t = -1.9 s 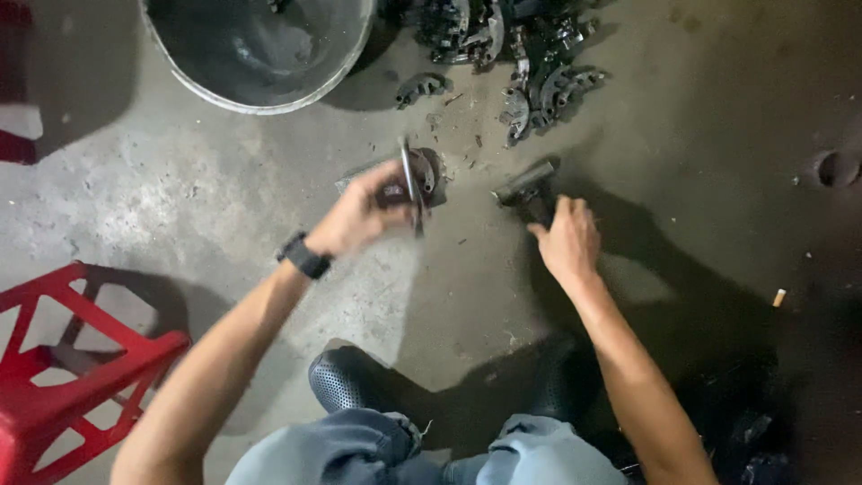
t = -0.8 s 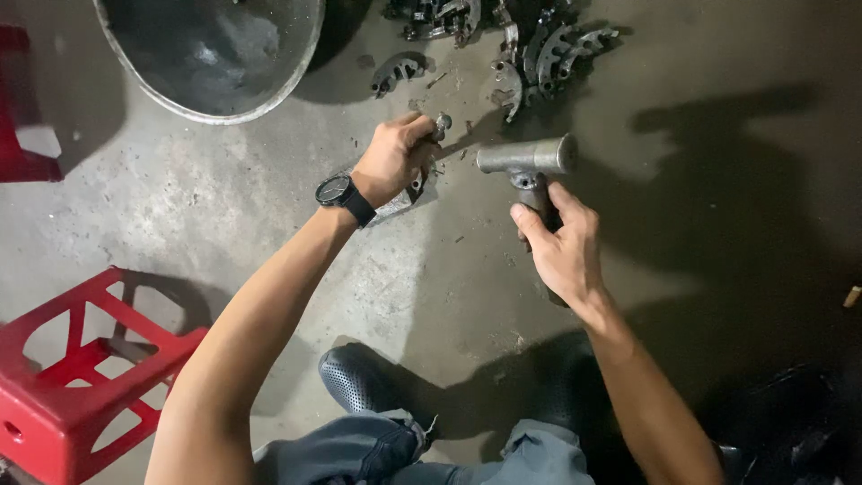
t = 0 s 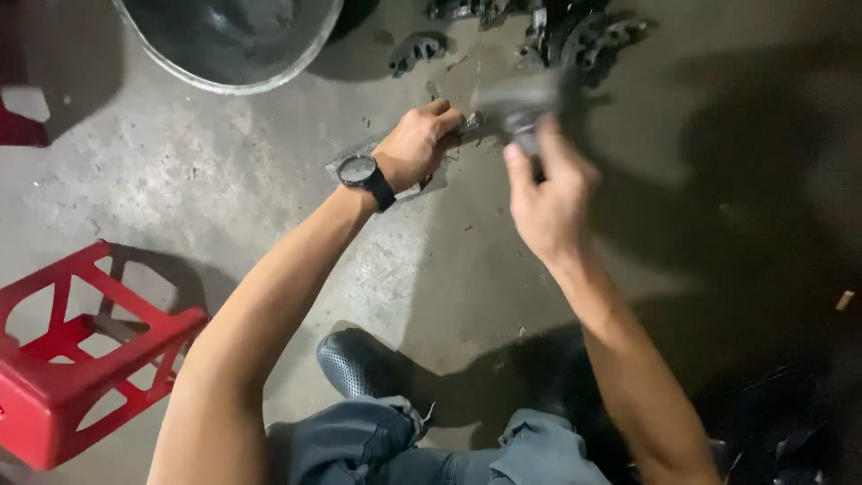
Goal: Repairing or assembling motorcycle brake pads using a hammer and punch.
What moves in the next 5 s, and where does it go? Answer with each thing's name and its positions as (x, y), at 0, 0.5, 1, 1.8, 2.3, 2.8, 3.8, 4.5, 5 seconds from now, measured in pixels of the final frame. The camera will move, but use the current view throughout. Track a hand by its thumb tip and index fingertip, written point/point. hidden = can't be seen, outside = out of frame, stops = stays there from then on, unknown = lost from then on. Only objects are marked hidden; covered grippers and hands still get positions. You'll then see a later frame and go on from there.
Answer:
steel hammer: (523, 129) (538, 120) (512, 147) (497, 150) (490, 148) (477, 114) (474, 121) (430, 51) (447, 73)
steel punch: (458, 133) (455, 133) (425, 119) (413, 117) (414, 118) (412, 113) (413, 112) (412, 103) (423, 114)
left hand: (448, 141)/(455, 133) (446, 141)/(454, 132) (426, 125)/(423, 116) (414, 122)/(412, 108) (417, 123)/(417, 109) (415, 119)/(414, 106) (416, 118)/(418, 104) (415, 113)/(414, 100) (422, 122)/(423, 106)
right hand: (514, 148)/(537, 106) (516, 151)/(541, 105) (503, 167)/(523, 124) (490, 171)/(513, 126) (484, 172)/(502, 126) (472, 140)/(498, 91) (471, 144)/(493, 98) (447, 70)/(446, 3) (452, 97)/(458, 37)

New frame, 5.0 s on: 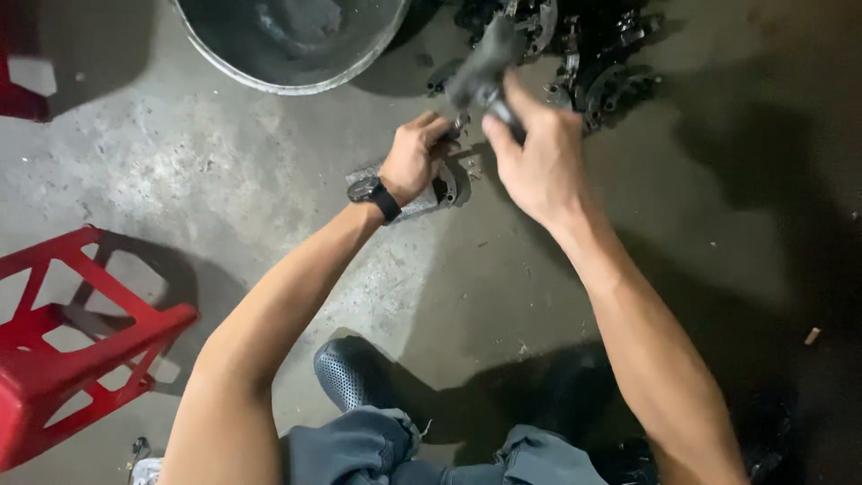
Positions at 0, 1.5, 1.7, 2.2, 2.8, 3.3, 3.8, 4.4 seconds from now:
steel hammer: (494, 98) (496, 220) (520, 207) (523, 197) (534, 154) (550, 179) (550, 212) (550, 212)
steel punch: (450, 135) (447, 156) (452, 154) (456, 154) (467, 145) (441, 133) (429, 144) (452, 171)
curved metal brake shoe: (448, 185) (448, 185) (448, 185) (448, 185) (448, 185) (448, 185) (439, 181) (495, 180)
left hand: (448, 141)/(452, 127) (435, 171)/(442, 155) (436, 166)/(455, 150) (456, 158)/(459, 151) (457, 154)/(468, 143) (441, 142)/(437, 140) (425, 157)/(423, 148) (479, 183)/(481, 169)
right hand: (492, 121)/(503, 69) (489, 237)/(495, 220) (511, 224)/(516, 200) (514, 217)/(535, 177) (517, 176)/(531, 137) (542, 199)/(553, 165) (443, 183)/(448, 158) (519, 180)/(536, 152)

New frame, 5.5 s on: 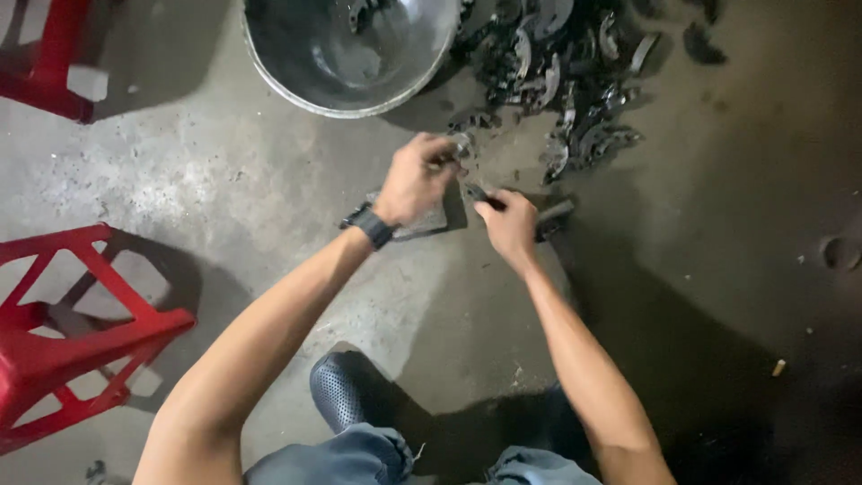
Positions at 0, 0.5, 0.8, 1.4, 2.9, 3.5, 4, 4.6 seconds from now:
steel hammer: (558, 229) (557, 226) (556, 225) (556, 220) (551, 146) (552, 181) (557, 178) (572, 189)
steel punch: (454, 154) (466, 156) (481, 163) (484, 159) (487, 157) (496, 160) (503, 167) (489, 132)
left hand: (450, 170)/(455, 153) (456, 163)/(461, 153) (468, 171)/(470, 162) (477, 169)/(476, 158) (466, 177)/(479, 161) (478, 182)/(483, 174) (493, 182)/(499, 177) (481, 153)/(483, 146)
right hand: (479, 201)/(487, 195) (516, 208)/(520, 193) (546, 247)/(568, 216) (553, 236)/(569, 210) (539, 169)/(539, 147) (538, 196)/(537, 191) (551, 192)/(555, 170) (556, 206)/(573, 177)

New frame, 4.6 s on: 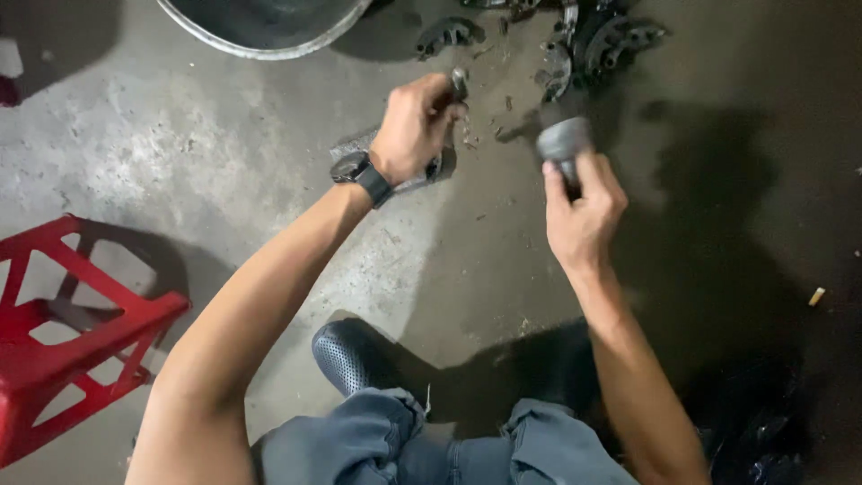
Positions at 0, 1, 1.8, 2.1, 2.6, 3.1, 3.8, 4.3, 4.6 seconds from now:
steel hammer: (567, 160) (506, 246) (506, 246) (506, 246) (553, 216) (541, 204) (454, 146) (472, 178) (481, 185)
steel punch: (455, 100) (436, 246) stops
curved metal brake shoe: (435, 162) (426, 171) (454, 250) (409, 259) (365, 191) (391, 187) (388, 174) (378, 174) (375, 172)
rectangular metal block: (380, 160) (359, 183) (421, 168) stops
left hand: (459, 118)/(461, 108) (394, 207)/(387, 185) (450, 195)/(458, 164) (437, 245)/(431, 219) (397, 184)/(394, 174) (435, 202)/(411, 177) (430, 203)/(420, 187) (396, 191)/(408, 182) (393, 194)/(402, 183)
right hand: (551, 176)/(569, 139) (445, 182)/(449, 150) (521, 221)/(528, 197) (514, 217)/(517, 188) (546, 221)/(569, 186) (535, 218)/(544, 208) (446, 170)/(455, 144) (471, 190)/(478, 166) (478, 200)/(488, 179)

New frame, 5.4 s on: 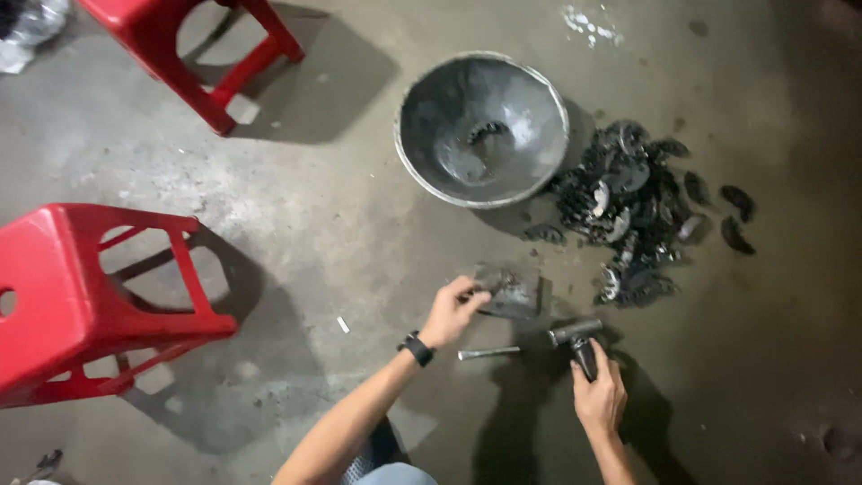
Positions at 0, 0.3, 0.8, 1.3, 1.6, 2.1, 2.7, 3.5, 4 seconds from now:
steel hammer: (583, 350) (604, 363) (620, 373) stops
steel punch: (489, 352) (489, 352) (489, 352) (489, 352) (489, 352) (489, 352) (489, 352) (498, 368) (488, 357)
curved metal brake shoe: (490, 284) (502, 277) (503, 290) (544, 321) (579, 332) (566, 337) (526, 309) (521, 313) (517, 317)
rectangular metal block: (508, 290) (508, 290) (508, 290) (508, 290) (512, 292) (495, 306) (504, 311) (519, 302) (519, 302)
left hand: (487, 300)/(483, 293) (480, 295)/(487, 286) (488, 304)/(492, 301) (530, 336)/(531, 298) (487, 321)/(497, 266) (462, 313)/(473, 286) (464, 342)/(469, 285) (494, 378)/(497, 363) (486, 370)/(491, 354)
right hand: (575, 363)/(594, 340) (599, 368)/(613, 357) (538, 314)/(545, 291) (552, 314)/(551, 309) (580, 339)/(582, 333) (568, 342)/(574, 336) (529, 320)/(533, 306) (521, 316)/(530, 307) (522, 312)/(532, 308)

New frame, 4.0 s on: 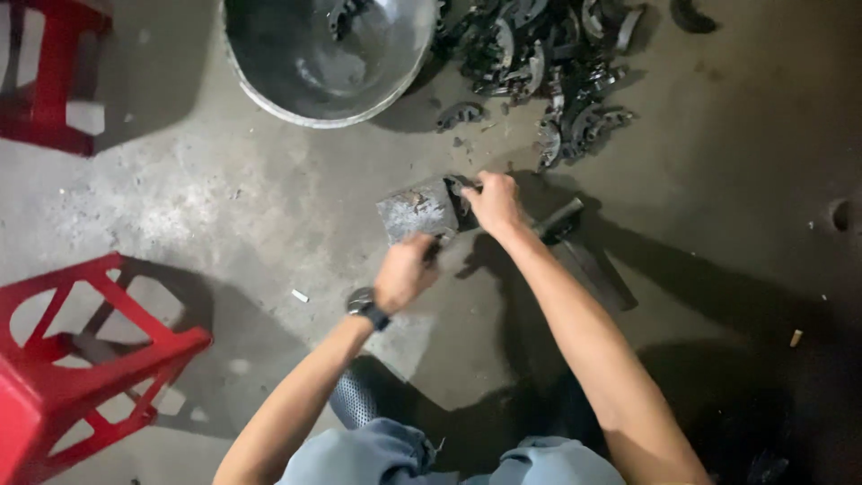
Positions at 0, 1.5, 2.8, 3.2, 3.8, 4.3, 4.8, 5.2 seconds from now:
steel hammer: (568, 240) (557, 211) (532, 191) (535, 202) (543, 199) (547, 200) (550, 202) (556, 207)
steel punch: (430, 253) (481, 174) (472, 175) (469, 182) (472, 179) (476, 182) (486, 216) (479, 246)
curved metal brake shoe: (463, 197) hidden hidden hidden hidden hidden (427, 182) (432, 195)
left hand: (432, 266)/(433, 249) (471, 180)/(471, 175) (458, 188)/(480, 178) (458, 190)/(469, 183) (451, 188)/(474, 182) (455, 186)/(477, 185) (482, 225)/(485, 220) (429, 187)/(432, 177)
right hand: (465, 189)/(478, 179) (542, 225)/(553, 199) (523, 205)/(542, 182) (523, 216)/(538, 186) (528, 217)/(546, 184) (533, 213)/(549, 184) (543, 217)/(561, 182) (548, 224)/(568, 204)

